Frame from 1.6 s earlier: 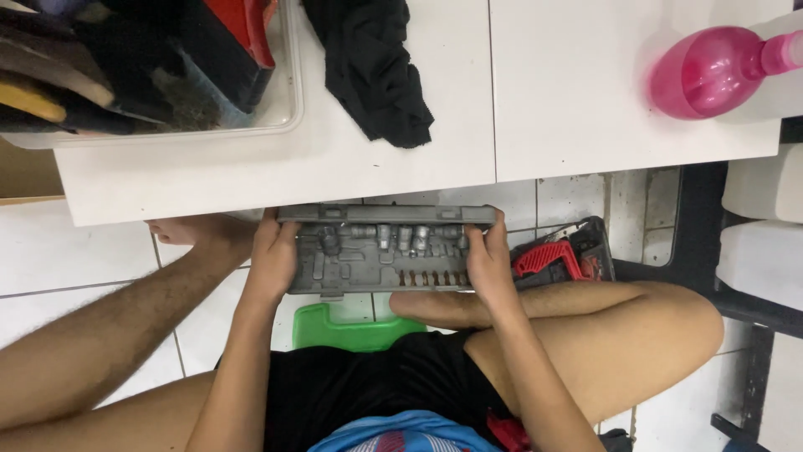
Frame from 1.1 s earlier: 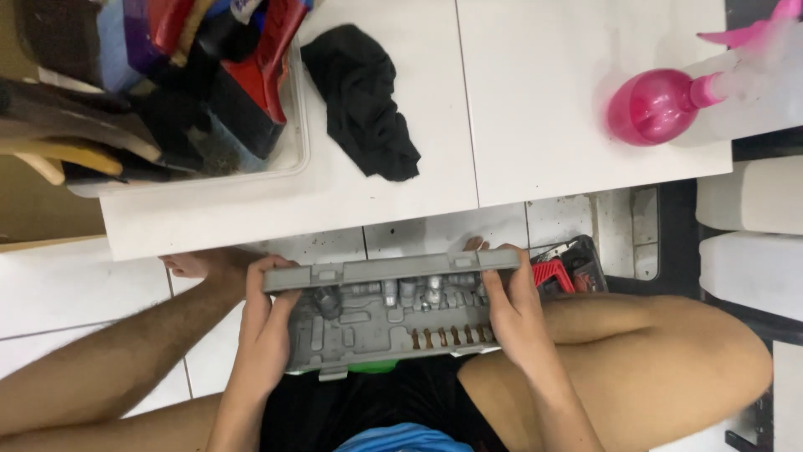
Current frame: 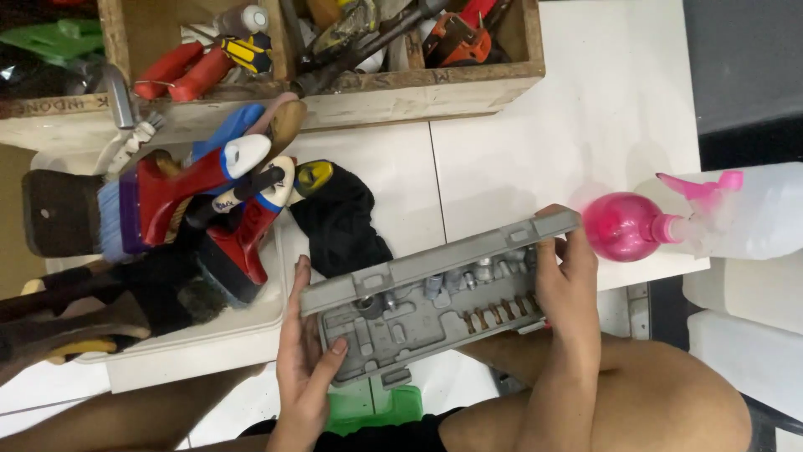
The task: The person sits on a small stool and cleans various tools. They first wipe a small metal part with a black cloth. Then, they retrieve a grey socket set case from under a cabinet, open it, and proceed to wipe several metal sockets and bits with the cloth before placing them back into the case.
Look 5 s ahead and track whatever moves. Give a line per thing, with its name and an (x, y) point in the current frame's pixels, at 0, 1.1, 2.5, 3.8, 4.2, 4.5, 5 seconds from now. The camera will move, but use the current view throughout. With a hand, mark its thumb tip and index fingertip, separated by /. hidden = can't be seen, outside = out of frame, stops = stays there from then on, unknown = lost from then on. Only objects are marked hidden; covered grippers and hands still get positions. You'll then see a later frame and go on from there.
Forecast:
grey socket set case: (433, 299) (429, 268) (423, 266) (423, 263) (425, 251) stops
black cloth: (339, 221) (339, 221) (487, 148) (541, 126) stops
left hand: (340, 336)/(303, 269) (364, 293)/(287, 244) (359, 296)/(319, 249) (367, 325)/(339, 289) (380, 350)/(351, 324) (375, 368)/(365, 353) (405, 378)/(399, 362)
right hand: (548, 227)/(537, 216) (536, 237)/(584, 204) (536, 129)/(543, 138) (457, 333)/(480, 320) (469, 306)/(501, 277) (481, 282)/(504, 242) (453, 264)/(458, 220)

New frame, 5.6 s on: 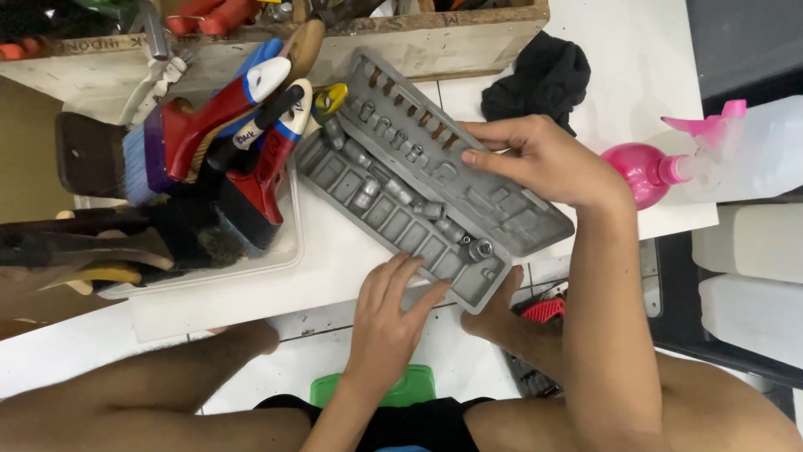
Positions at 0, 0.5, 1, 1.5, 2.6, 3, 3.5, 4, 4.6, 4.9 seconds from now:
grey socket set case: (427, 182) (412, 163) (412, 164) (412, 164) (412, 164) (414, 168) (417, 200) (416, 193) stops
black cloth: (542, 80) (542, 80) (542, 80) (542, 80) (542, 80) (542, 80) (542, 80) (585, 68) (488, 191) (441, 197)
silver metal socket: (368, 193) (368, 193) (368, 193) (368, 193) (368, 193) (368, 193) (368, 193) (387, 250) (441, 218) (418, 215)
left hand: (434, 288)/(446, 280) (483, 239)/(471, 231) (402, 303)/(406, 304) (411, 392)/(380, 389) (443, 404)/(415, 402) (462, 364)/(432, 364) (387, 282)/(381, 264) (396, 257)/(394, 240) (440, 234)/(438, 196) (417, 219)/(430, 194)
right hand: (466, 160)/(441, 129) (421, 120)/(416, 85) (410, 273)/(408, 275) (445, 210)/(446, 213) (451, 142)/(457, 138) (489, 167)/(500, 141) (531, 129)/(540, 101) (646, 62)/(624, 79) (500, 232)/(492, 210) (442, 222)/(428, 205)

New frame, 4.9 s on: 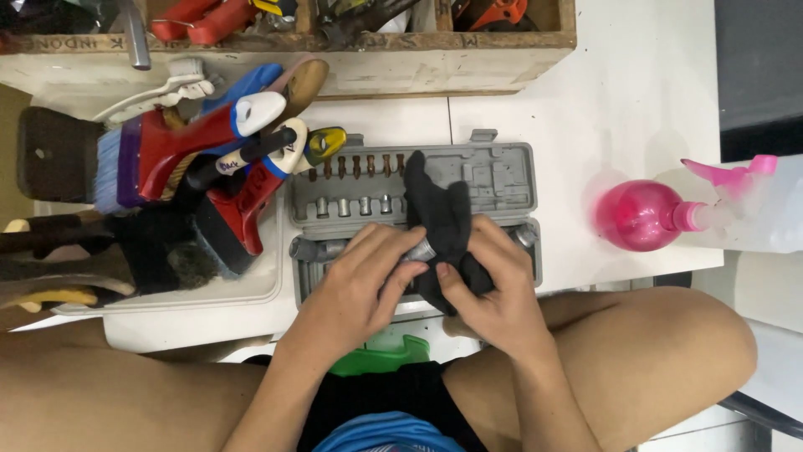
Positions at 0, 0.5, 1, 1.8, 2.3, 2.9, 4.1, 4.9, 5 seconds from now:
black cloth: (444, 232) (462, 228) (430, 267) (443, 237) (442, 244) (428, 280) (529, 191) (418, 230) (422, 228)
silver metal socket: (419, 251) (421, 226) (447, 250) (439, 234) (430, 248) (420, 255) (454, 266) hidden hidden
silver metal socket: hidden hidden hidden hidden hidden hidden (434, 241) (402, 259) (413, 256)
left hand: (418, 260)/(433, 234) (423, 238)/(423, 205) (429, 260)/(455, 218) (436, 254)/(442, 215) (435, 258)/(424, 236) (425, 258)/(433, 242) (466, 259)/(444, 247) (407, 257)/(402, 240) (403, 249)/(410, 248)
right hand: (444, 261)/(430, 242) (505, 238)/(486, 199) (453, 257)/(434, 247) (439, 246)/(431, 213) (454, 234)/(438, 223) (434, 248)/(445, 272) (561, 187)/(560, 165) (428, 264)/(415, 254) (414, 263)/(426, 243)

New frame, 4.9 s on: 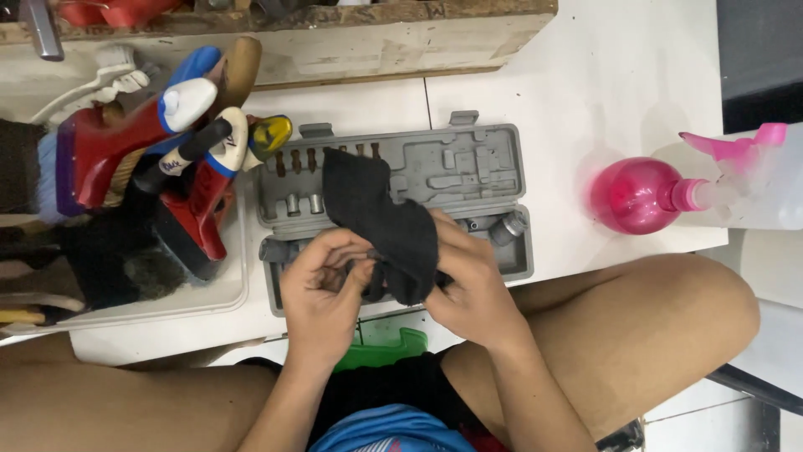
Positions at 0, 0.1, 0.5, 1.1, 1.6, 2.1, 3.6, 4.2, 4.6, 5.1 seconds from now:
black cloth: (386, 226) (392, 224) (393, 226) (391, 231) (407, 221) (404, 281) (408, 258) (428, 260) (393, 242) (407, 229)
silver metal socket: (374, 257) (385, 254) (397, 237) (366, 268) (353, 242) (362, 250) (359, 267) (342, 266) (362, 257) (371, 245)
left hand: (378, 255)/(372, 237) (370, 247)/(379, 245) (373, 250)/(368, 206) (395, 276)/(372, 253) (376, 253)/(349, 231) (387, 264)/(371, 231) (357, 273)/(362, 253) (348, 291)/(350, 256) (369, 257)/(377, 273) (373, 255)/(384, 237)
right hand: (398, 262)/(382, 252) (385, 262)/(396, 239) (394, 249)/(403, 229) (420, 217)/(399, 225) (391, 261)/(389, 260) (407, 277)/(400, 272) (421, 283)/(413, 297) (460, 250)/(446, 248) (389, 269)/(386, 266) (407, 256)/(409, 259)

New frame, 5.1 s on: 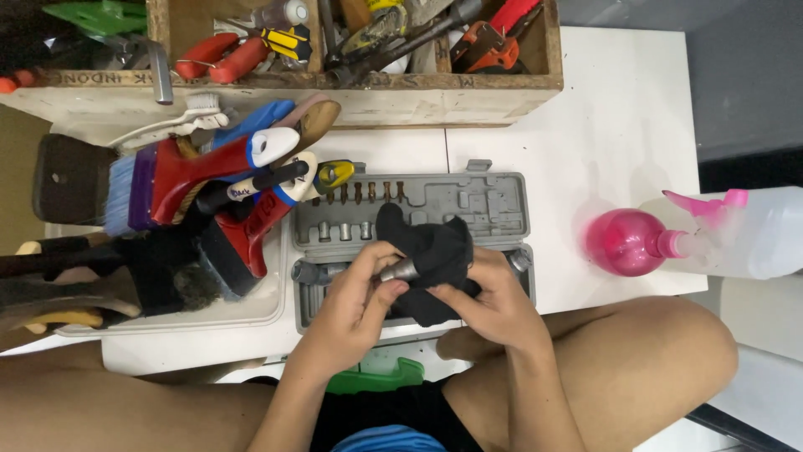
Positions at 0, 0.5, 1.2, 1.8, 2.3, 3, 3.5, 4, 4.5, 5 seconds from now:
black cloth: (429, 257) (446, 277) (417, 261) (468, 252) (533, 236) (518, 232) (533, 229) (548, 234) (436, 283) (422, 308)
silver metal socket: (398, 270) (408, 274) (388, 268) (406, 275) (421, 288) (421, 292) hidden hidden hidden hidden
silver metal socket: (465, 261) (465, 261) (465, 261) (465, 261) (465, 261) (465, 261) (465, 261) (471, 266) (399, 300) (379, 310)
left hand: (400, 280)/(409, 264) (412, 285)/(413, 261) (410, 280)/(399, 283) (405, 268)/(415, 276) (430, 291)/(429, 258) (422, 302)/(419, 287) (454, 277)/(462, 256) (476, 276)/(485, 251) (412, 311)/(404, 290) (388, 302)/(400, 298)
right hand: (429, 282)/(429, 285) (443, 277)/(437, 292) (412, 281)/(408, 288) (495, 233)/(488, 233) (588, 223)/(575, 221) (561, 215)/(551, 213) (588, 215)/(575, 209) (603, 224)/(591, 216) (435, 317)/(432, 328) (411, 336)/(404, 336)

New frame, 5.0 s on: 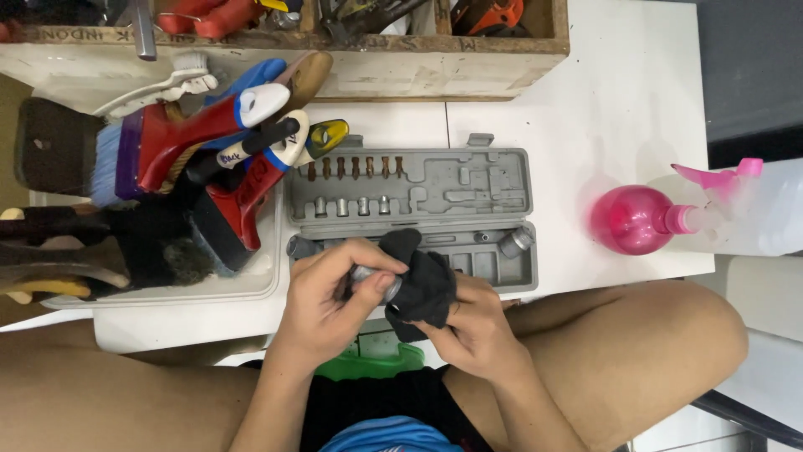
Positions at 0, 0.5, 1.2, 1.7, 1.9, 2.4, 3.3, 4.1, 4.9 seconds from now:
black cloth: (422, 284) (406, 262) (425, 261) (427, 273) (450, 242) (428, 270) (421, 253) (478, 247) (439, 263)
silver metal socket: (376, 281) (380, 260) (426, 252) (408, 270) (404, 257) (398, 250) (395, 259) (381, 262) (385, 271)
left hand: (386, 274)/(399, 271) (409, 279)/(400, 256) (401, 272)/(401, 263) (395, 287)/(406, 251) (404, 289)/(418, 232) (399, 268)/(383, 230) (426, 288)/(389, 237) (406, 272)/(402, 247) (409, 287)/(404, 252)
right hand: (409, 312)/(403, 312) (426, 269)/(414, 290) (425, 274)/(429, 248) (433, 264)/(425, 258) (424, 265)/(437, 242) (430, 252)/(424, 239) (422, 256)/(424, 268) (479, 274)/(481, 253) (450, 289)/(444, 276)

